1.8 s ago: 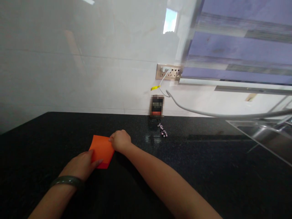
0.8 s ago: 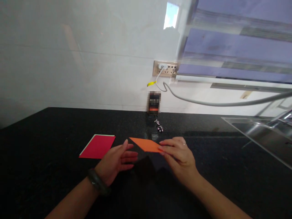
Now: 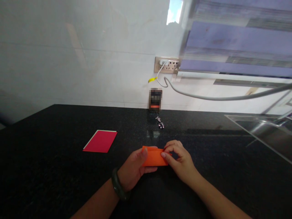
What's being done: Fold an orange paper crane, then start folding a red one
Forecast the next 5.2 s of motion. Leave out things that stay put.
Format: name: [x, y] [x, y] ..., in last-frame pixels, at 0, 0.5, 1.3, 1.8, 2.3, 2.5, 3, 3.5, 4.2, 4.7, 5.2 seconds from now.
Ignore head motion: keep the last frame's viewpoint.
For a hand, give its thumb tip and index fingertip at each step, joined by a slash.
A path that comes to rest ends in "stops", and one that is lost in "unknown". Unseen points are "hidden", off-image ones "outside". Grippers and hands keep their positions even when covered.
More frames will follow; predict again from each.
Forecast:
orange origami paper: [155, 157] [156, 159] [155, 158] [156, 160] [155, 158] [155, 159] [154, 170] [156, 160] [154, 156] [154, 162] [156, 166]
left hand: [148, 149]/[156, 148] [156, 157]/[155, 154] [153, 156]/[153, 156] [152, 155]/[151, 159] [151, 155]/[151, 157] [152, 156]/[152, 158] [155, 161]/[155, 166] [154, 154]/[155, 158] [152, 151]/[152, 155] [156, 155]/[155, 161] [157, 158]/[157, 163]
right hand: [164, 153]/[165, 155] [161, 156]/[165, 160] [162, 153]/[160, 157] [163, 150]/[163, 158] [164, 148]/[164, 155] [165, 148]/[163, 154] [161, 154]/[159, 161] [154, 157]/[153, 158] [160, 151]/[159, 157] [157, 155]/[158, 158] [161, 149]/[160, 155]

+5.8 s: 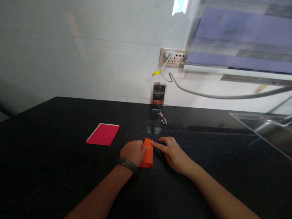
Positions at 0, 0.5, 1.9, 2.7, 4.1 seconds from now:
orange origami paper: [147, 153] [146, 154] [156, 153] [152, 149] [156, 150]
left hand: [145, 147]/[142, 151] [145, 146]/[149, 141] [154, 150]/[153, 148] [153, 141]/[156, 142] [156, 146]/[155, 146]
right hand: [165, 150]/[153, 143] [160, 152]/[150, 146] [159, 147]/[158, 147] [158, 157]/[155, 157] [159, 144]/[159, 147]

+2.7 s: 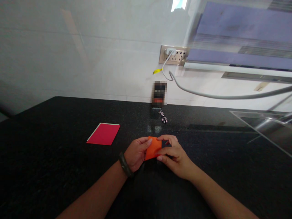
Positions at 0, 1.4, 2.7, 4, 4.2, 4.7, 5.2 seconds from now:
orange origami paper: [153, 148] [157, 148] [161, 153] [157, 151] [153, 145] [158, 147] [157, 151]
left hand: [155, 140]/[157, 140] [158, 145]/[157, 145] [159, 148]/[158, 151] [156, 144]/[157, 149] [150, 138]/[151, 143] [158, 144]/[158, 148] [157, 145]/[158, 148]
right hand: [159, 155]/[156, 156] [161, 143]/[161, 146] [160, 148]/[161, 151] [158, 143]/[163, 156] [160, 145]/[161, 152] [160, 143]/[160, 148] [160, 143]/[158, 148]

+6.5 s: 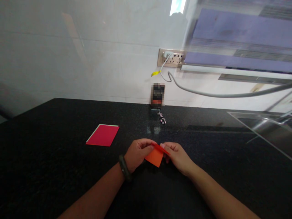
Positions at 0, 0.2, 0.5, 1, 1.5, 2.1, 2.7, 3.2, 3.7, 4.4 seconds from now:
left hand: [156, 146]/[157, 145] [155, 146]/[157, 145] [156, 147]/[158, 149] [155, 146]/[156, 150] [154, 145]/[156, 149] [153, 146]/[155, 149] [156, 148]/[156, 150] [156, 151]/[157, 151] [156, 149]/[155, 153] [155, 144]/[153, 148]
right hand: [161, 144]/[159, 154] [158, 156]/[156, 142] [161, 144]/[159, 147] [163, 147]/[157, 140] [164, 154]/[154, 148] [162, 158]/[151, 151] [158, 148]/[158, 151] [158, 149]/[158, 155] [156, 151]/[158, 156] [164, 139]/[167, 146]

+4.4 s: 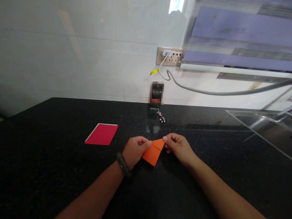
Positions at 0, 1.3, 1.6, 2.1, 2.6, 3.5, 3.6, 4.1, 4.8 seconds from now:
left hand: [153, 142]/[152, 147] [156, 146]/[156, 147] [154, 145]/[155, 145] [151, 143]/[152, 143] [152, 142]/[152, 145] [154, 145]/[152, 146] [154, 147]/[153, 147] [157, 149]/[156, 151] [154, 144]/[153, 150]
right hand: [163, 138]/[166, 144] [161, 140]/[160, 143] [161, 144]/[159, 144] [164, 151]/[155, 147] [163, 152]/[153, 149] [157, 147]/[160, 151] [157, 146]/[158, 150] [156, 145]/[157, 150] [155, 146]/[155, 153]

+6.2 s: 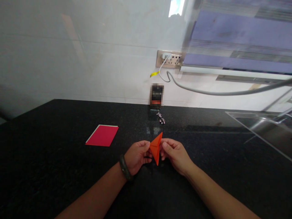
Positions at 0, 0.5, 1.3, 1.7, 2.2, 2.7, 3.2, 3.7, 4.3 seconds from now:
orange origami paper: [156, 148] [156, 148] [155, 148] [155, 148] [162, 150] [162, 158] [162, 154] [160, 147] [161, 151]
left hand: [153, 143]/[153, 148] [151, 144]/[153, 148] [152, 144]/[154, 148] [152, 144]/[153, 148] [156, 147]/[156, 150] [159, 148]/[161, 162] [159, 147]/[157, 159] [159, 151]/[158, 157] [161, 153]/[162, 162]
right hand: [161, 144]/[157, 143] [157, 148]/[154, 145] [157, 155]/[154, 144] [157, 157]/[153, 145] [158, 151]/[156, 144] [161, 156]/[158, 156] [160, 149]/[160, 141] [159, 148]/[161, 148] [159, 147]/[160, 152]

